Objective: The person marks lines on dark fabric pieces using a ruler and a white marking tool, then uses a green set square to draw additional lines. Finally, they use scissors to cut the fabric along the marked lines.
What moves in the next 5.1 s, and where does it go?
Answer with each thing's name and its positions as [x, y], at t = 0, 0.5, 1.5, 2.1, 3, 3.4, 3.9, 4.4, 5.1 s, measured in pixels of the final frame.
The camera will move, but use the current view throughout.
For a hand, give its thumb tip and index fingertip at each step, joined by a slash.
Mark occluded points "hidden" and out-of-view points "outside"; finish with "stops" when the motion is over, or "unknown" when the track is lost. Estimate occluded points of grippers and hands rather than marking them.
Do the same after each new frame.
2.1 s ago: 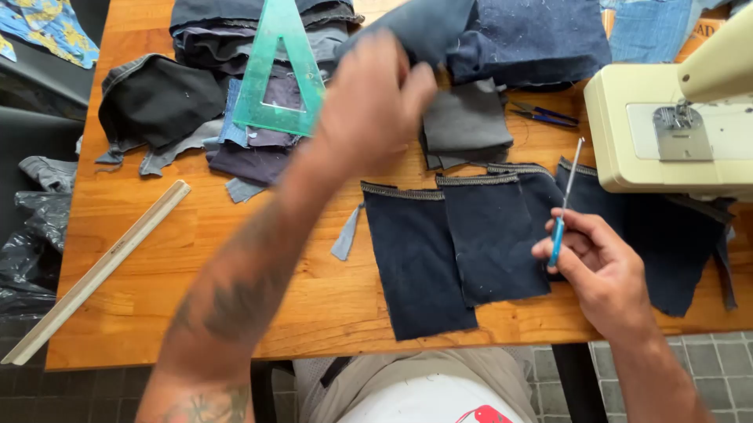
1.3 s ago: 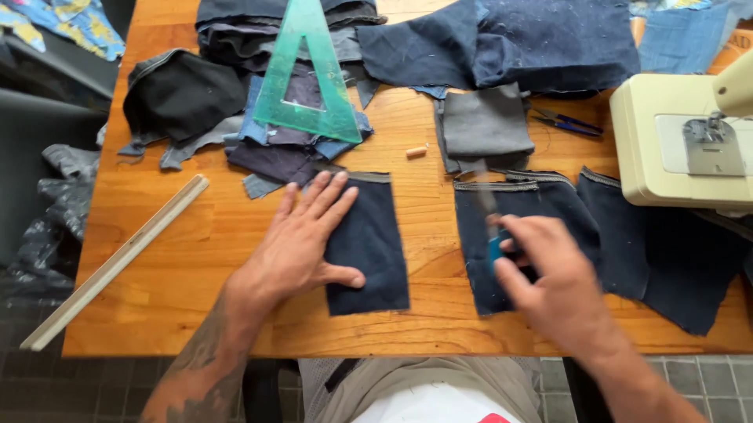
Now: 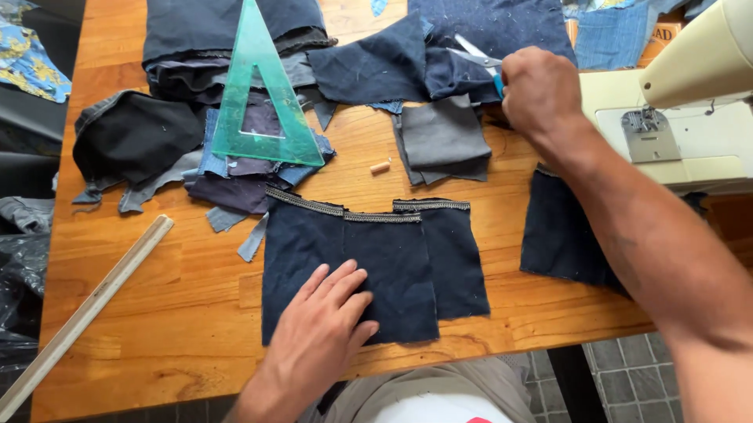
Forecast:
blue-handled scissors: [489, 65] [489, 65] [489, 65] [489, 65] [342, 127] [354, 133] stops
small peach chalk stick: [380, 168] [380, 168] [380, 168] [380, 168] [383, 173] [385, 175] [395, 359] [509, 295] [412, 298]
navy fabric rectangle with stitched hem: [304, 263] [304, 263] [304, 263] [304, 263] [288, 230] [321, 251] [325, 253] [330, 253] [347, 283]
navy fabric rectangle with stitched hem: [389, 278] [388, 276] [396, 250] [374, 293] [340, 327] [340, 327] [352, 330] [464, 284] [469, 278]
navy fabric rectangle with stitched hem: [447, 257] [444, 254] [484, 246] [449, 231] stops
left hand: [375, 322]/[368, 299] [377, 239]/[371, 198] [435, 282]/[417, 218] [396, 287]/[394, 225] [350, 300]/[361, 214] [368, 338]/[386, 255] [176, 270]/[175, 261] [296, 310]/[287, 244] [106, 290]/[105, 284]
right hand: [526, 82]/[514, 92] [449, 204]/[448, 183] [497, 213]/[499, 182] [509, 110]/[498, 101] [355, 134]/[331, 121] [387, 176]/[387, 174] [409, 353]/[398, 361] [517, 297]/[499, 293] [422, 295]/[406, 292]

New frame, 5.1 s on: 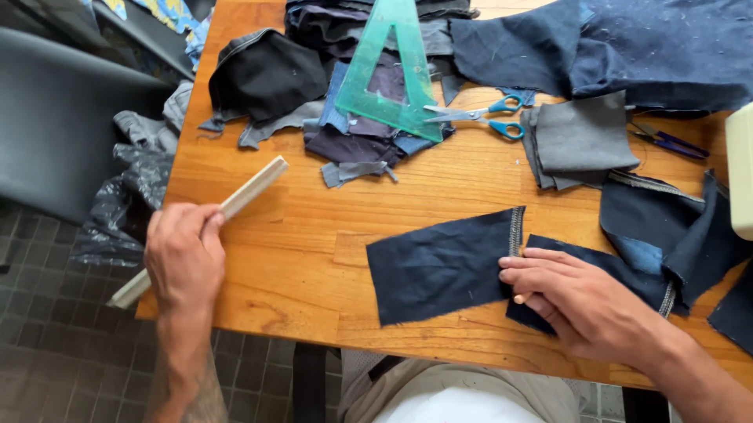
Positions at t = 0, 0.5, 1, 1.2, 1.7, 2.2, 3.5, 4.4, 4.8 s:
long white ruler: [200, 231] [453, 249] [470, 230] [469, 232] [461, 233] [472, 229] [473, 226] [432, 231] [433, 224]
small peach chalk stick: [520, 298] [547, 225] [539, 205] [536, 203] [528, 201] [477, 206] [469, 175] [485, 202] [477, 185]
navy fabric rectangle with stitched hem: [445, 266] [445, 266] [445, 266] [445, 266] [445, 266] [445, 266] [445, 266] [390, 202] [393, 209]
left hand: [217, 216]/[218, 210] [518, 240]/[514, 254] [403, 276]/[378, 240] [365, 271]/[352, 252] [360, 262]/[355, 256] [360, 260]/[359, 254] [363, 259]/[357, 243] [355, 270]/[336, 226] [358, 276]/[349, 234]
right hand: [530, 298]/[510, 291] [537, 269]/[534, 233] [538, 227]/[525, 216] [536, 224]/[524, 216] [527, 225]/[518, 216] [494, 222]/[479, 199] [482, 185]/[477, 182] [492, 227]/[479, 219] [487, 209]/[479, 206]

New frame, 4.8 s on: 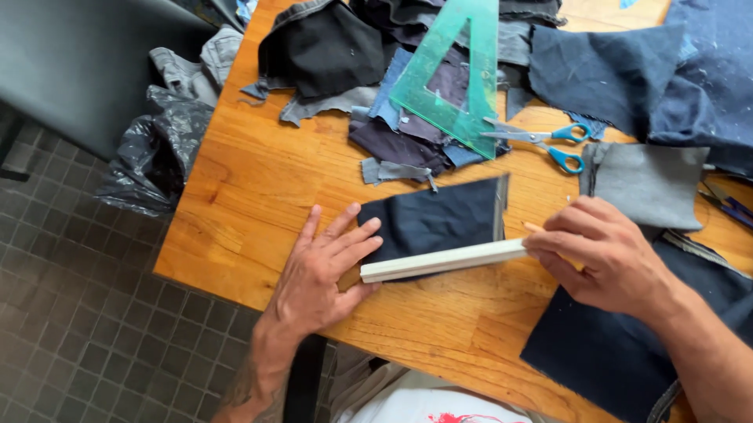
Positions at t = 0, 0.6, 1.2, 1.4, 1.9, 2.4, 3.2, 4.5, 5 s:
long white ruler: [474, 255] [457, 263] [457, 262] [460, 263] [468, 262] [468, 260] [506, 259] [507, 266] [510, 258]
small peach chalk stick: [533, 228] [511, 242] [509, 238] [490, 241] [445, 249] [445, 250] [544, 239] [601, 263] [597, 259]
navy fabric rectangle with stitched hem: [433, 226] [428, 232] [428, 232] [428, 232] [428, 232] [428, 232] [432, 228] [315, 194] [315, 194]
left hand: [383, 284]/[381, 240] [360, 286]/[350, 265] [355, 280]/[348, 273] [353, 276]/[349, 273] [353, 279]/[347, 275] [352, 279]/[345, 278] [419, 295]/[420, 251] [388, 267]/[371, 250] [397, 237]/[394, 226]
right hand: [534, 251]/[526, 245] [511, 263]/[501, 254] [512, 264]/[499, 247] [502, 249]/[478, 239] [451, 249]/[445, 251] [451, 251]/[444, 251] [536, 260]/[531, 253] [589, 280]/[583, 274] [583, 275]/[579, 266]

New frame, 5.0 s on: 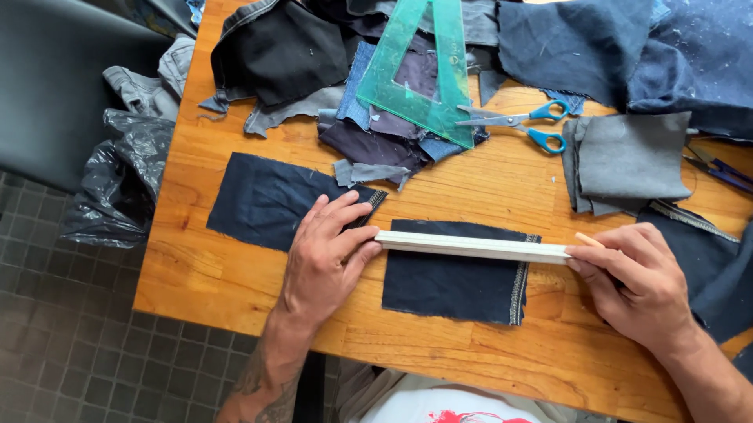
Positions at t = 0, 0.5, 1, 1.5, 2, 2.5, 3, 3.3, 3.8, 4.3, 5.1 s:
long white ruler: [499, 249] [502, 247] [508, 246] [509, 245] [509, 246] [504, 292] [499, 308] [535, 291] [564, 303] [510, 271] [506, 276]
small peach chalk stick: [587, 240] [598, 226] [479, 221] [483, 228] [509, 201] [550, 253] [560, 264] [602, 240] [678, 260] [582, 224] [565, 233]
navy fabric rectangle with stitched hem: [458, 271] [458, 271] [458, 271] [458, 271] [458, 271] [458, 271] [458, 271] [467, 279] [469, 254] [466, 244] [466, 244]
left hand: [381, 242]/[376, 231] [382, 238]/[380, 230] [385, 238]/[382, 229] [385, 238]/[383, 229] [384, 236]/[383, 227] [384, 285]/[383, 282] [378, 293]/[378, 291] [420, 312]/[418, 308] [441, 294]/[466, 258] [399, 292]/[390, 260] [393, 284]/[388, 275]
right hand: [575, 257]/[570, 249] [599, 247]/[587, 232] [489, 224]/[482, 220] [486, 227]/[484, 225] [517, 209]/[512, 203] [558, 268]/[557, 255] [564, 277]/[566, 266] [609, 255]/[609, 243] [689, 277]/[693, 264] [591, 239]/[593, 226] [572, 245]/[575, 233]

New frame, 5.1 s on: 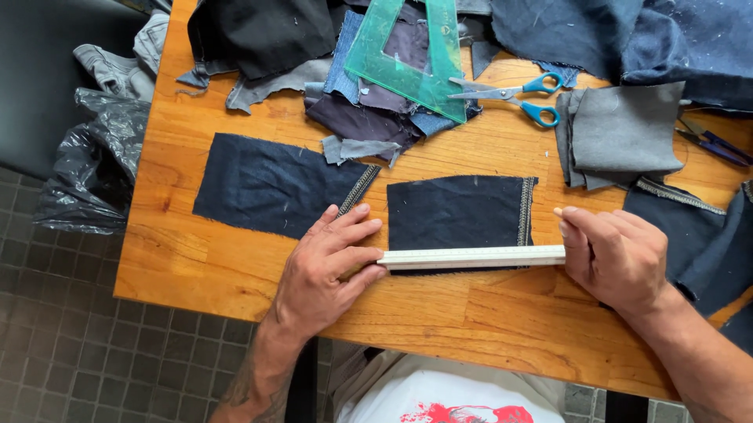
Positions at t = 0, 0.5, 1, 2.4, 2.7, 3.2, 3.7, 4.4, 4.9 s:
long white ruler: [500, 256] [508, 258] [511, 257] [602, 171] [676, 145] outside [735, 129] [580, 232] [563, 232]
small peach chalk stick: [559, 211] [546, 211] [488, 245] [661, 165] [747, 153] outside outside [580, 212] [558, 215]
navy fabric rectangle with stitched hem: [459, 224] [459, 224] [459, 224] [458, 223] [327, 205] [320, 206] stops
navy fabric rectangle with stitched hem: [668, 244] [668, 244] [668, 244] [668, 244] [668, 244] [660, 259] [532, 253] [493, 245] [493, 245]
left hand: [386, 267]/[380, 257] [387, 267]/[382, 259] [387, 267]/[385, 259] [403, 229]/[390, 229] [276, 200]/[269, 189] [629, 370]/[652, 308] [498, 262]/[492, 237] [438, 242]/[414, 217] [423, 229]/[426, 215]
right hand: [566, 224]/[569, 212] [554, 217]/[548, 213] [500, 245]/[497, 248] [640, 185]/[637, 176] [713, 170]/[720, 159] outside outside [577, 237]/[571, 226] [552, 235]/[548, 227]

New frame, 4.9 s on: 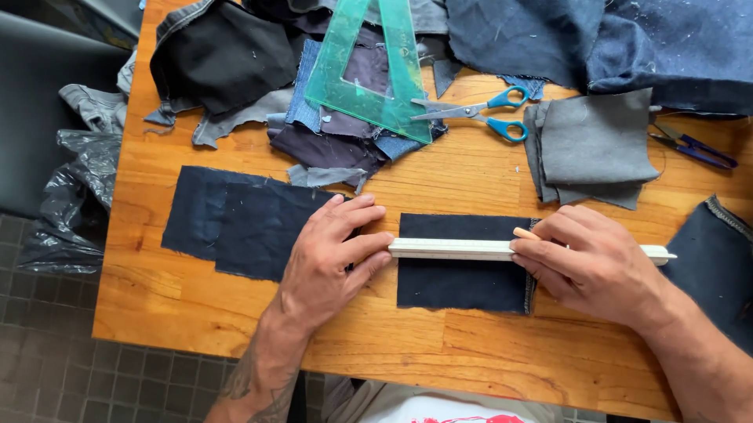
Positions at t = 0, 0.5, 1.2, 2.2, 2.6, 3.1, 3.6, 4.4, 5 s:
long white ruler: [529, 251] [528, 251] [525, 251] [530, 268] [523, 290] [532, 285] [524, 287] [524, 285] [536, 286]
small peach chalk stick: [525, 234] [523, 234] [502, 233] [522, 229] [538, 230] [578, 221] [614, 220] [616, 219] [510, 271]
navy fabric rectangle with stitched hem: [466, 263] [466, 263] [466, 263] [466, 263] [466, 263] [475, 270] [473, 245] stops
left hand: [390, 254]/[392, 240] [389, 248]/[391, 240] [392, 249]/[392, 241] [395, 263]/[395, 260] [389, 282]/[387, 279] [439, 305]/[455, 249] [429, 305]/[411, 257] [415, 302]/[404, 286] [413, 297]/[406, 290]
right hand: [519, 254]/[516, 246] [515, 254]/[515, 247] [513, 232]/[503, 234] [536, 230]/[528, 227] [552, 244]/[549, 229] [583, 235]/[589, 220] [619, 234]/[635, 225] [620, 232]/[637, 223] [523, 270]/[513, 273]

